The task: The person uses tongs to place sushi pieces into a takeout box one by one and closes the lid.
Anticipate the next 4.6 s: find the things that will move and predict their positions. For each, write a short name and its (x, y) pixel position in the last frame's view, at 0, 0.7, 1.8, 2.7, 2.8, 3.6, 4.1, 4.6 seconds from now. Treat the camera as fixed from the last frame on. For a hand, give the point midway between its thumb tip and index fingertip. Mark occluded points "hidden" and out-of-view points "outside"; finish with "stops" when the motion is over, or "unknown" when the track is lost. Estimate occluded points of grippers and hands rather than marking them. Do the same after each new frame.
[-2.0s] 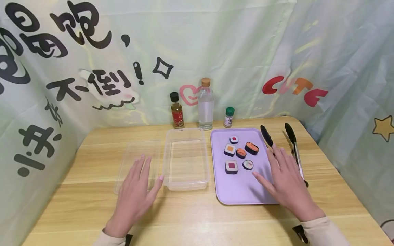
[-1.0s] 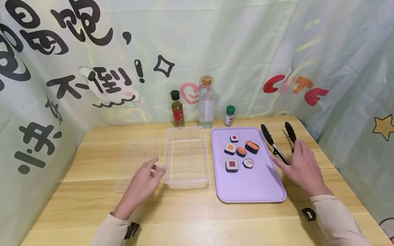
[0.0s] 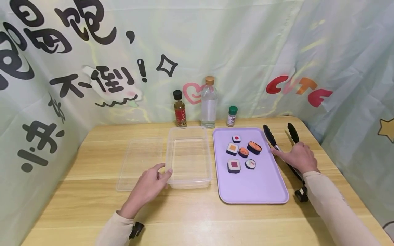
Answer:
black and steel tongs: (289, 150) (290, 149) (295, 153) (283, 160) (283, 161) (280, 160) (281, 159) (280, 151)
large oval orange-topped sushi: (254, 148) (254, 148) (254, 148) (254, 148) (254, 148) (255, 148) (256, 146) (254, 139)
right hand: (288, 154) (290, 150) (298, 154) (286, 164) (285, 164) (281, 163) (283, 161) (282, 154)

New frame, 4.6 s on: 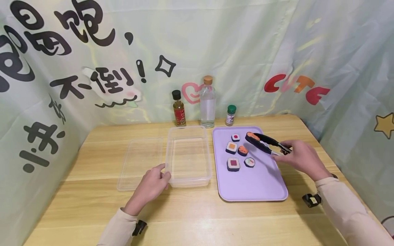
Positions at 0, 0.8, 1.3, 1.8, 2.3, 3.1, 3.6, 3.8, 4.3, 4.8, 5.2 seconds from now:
black and steel tongs: (278, 148) (254, 133) (231, 129) (215, 131) (205, 135) (197, 140) (196, 141) (197, 141) (198, 140) (207, 133) (221, 129)
large oval orange-topped sushi: (253, 137) (227, 126) (205, 126) (191, 130) (182, 136) (177, 144) (177, 146) (178, 146) (180, 148) stops
right hand: (281, 152) (255, 137) (232, 134) (216, 136) (205, 138) (199, 144) (198, 145) (199, 145) (199, 144) (205, 138) (223, 137)

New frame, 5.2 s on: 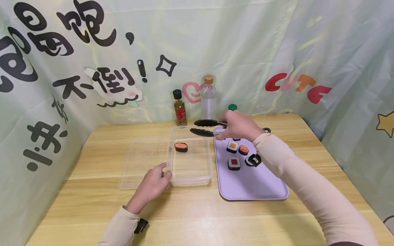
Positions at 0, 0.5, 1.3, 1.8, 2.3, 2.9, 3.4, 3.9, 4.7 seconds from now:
black and steel tongs: (222, 128) (243, 132) (258, 137) (259, 139) (259, 139) (259, 139) (259, 134) (251, 129) (228, 130)
small square sushi roll with red dot: hidden hidden (236, 137) (236, 137) (236, 137) (236, 135) (235, 129) (226, 126) (202, 130)
right hand: (224, 136) (242, 138) (258, 140) (259, 141) (260, 143) (259, 142) (259, 137) (251, 132) (228, 135)

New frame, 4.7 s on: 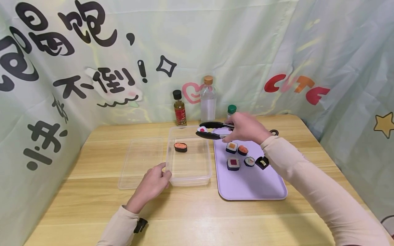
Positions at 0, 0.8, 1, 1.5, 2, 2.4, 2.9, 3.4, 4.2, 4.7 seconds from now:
black and steel tongs: (228, 131) (205, 140) (203, 143) (199, 148) (195, 150) (195, 151) (196, 151) (199, 147) (229, 137) (251, 141)
small square sushi roll with red dot: (202, 130) (181, 143) (179, 148) (177, 154) (177, 157) (177, 159) stops
right hand: (227, 135) (206, 144) (204, 149) (199, 153) (198, 155) (197, 156) (198, 157) (202, 152) (227, 141) (250, 147)

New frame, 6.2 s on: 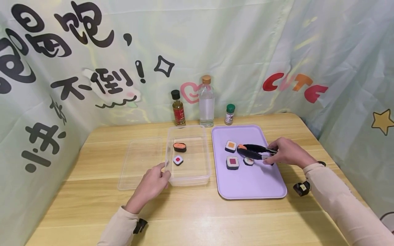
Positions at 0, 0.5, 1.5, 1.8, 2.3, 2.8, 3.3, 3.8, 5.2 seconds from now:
black and steel tongs: (268, 154) (269, 151) (264, 139) (255, 136) (233, 138) (216, 144) (204, 153) (198, 158) (203, 152)
small orange roe sushi: (243, 149) (243, 146) (235, 134) (226, 133) (204, 138) (189, 148) (178, 160) (176, 168) (178, 171)
right hand: (269, 160) (270, 158) (262, 144) (254, 141) (233, 141) (218, 150) (205, 157) (200, 163) (206, 158)

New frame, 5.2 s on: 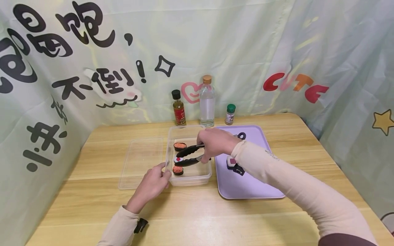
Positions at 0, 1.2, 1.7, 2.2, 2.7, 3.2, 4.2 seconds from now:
black and steel tongs: (204, 152) (252, 151) (259, 158) (259, 163) (259, 163) (259, 158) (248, 135)
large square sushi roll with dark red center: (231, 162) (231, 162) (231, 162) (231, 162) (233, 161) (232, 157) (220, 136)
right hand: (206, 158) (251, 156) (259, 163) (260, 167) (260, 167) (260, 162) (247, 139)

